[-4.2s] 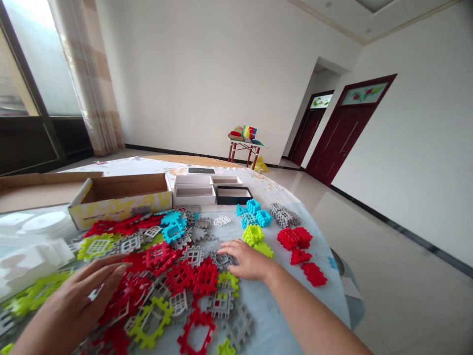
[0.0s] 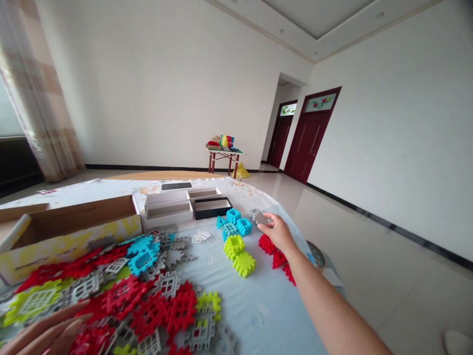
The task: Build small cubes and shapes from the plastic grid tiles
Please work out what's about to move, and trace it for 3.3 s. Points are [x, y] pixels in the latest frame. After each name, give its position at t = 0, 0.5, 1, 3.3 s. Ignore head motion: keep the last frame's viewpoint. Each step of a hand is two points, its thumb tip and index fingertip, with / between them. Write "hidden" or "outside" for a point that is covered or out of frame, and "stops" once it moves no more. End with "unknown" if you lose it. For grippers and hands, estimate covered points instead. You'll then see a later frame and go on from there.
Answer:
right hand: [260, 225]/[264, 214] [278, 214]/[281, 209] [230, 243]/[227, 240] [256, 276]/[252, 262]

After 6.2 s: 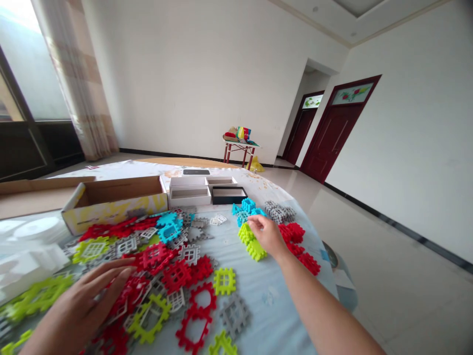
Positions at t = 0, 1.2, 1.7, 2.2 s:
lime green square tile: [225, 281] [252, 243] [255, 251] [255, 251]
right hand: [251, 224]/[248, 221] [248, 254]/[251, 233] [256, 240]/[258, 226] outside/[216, 311]

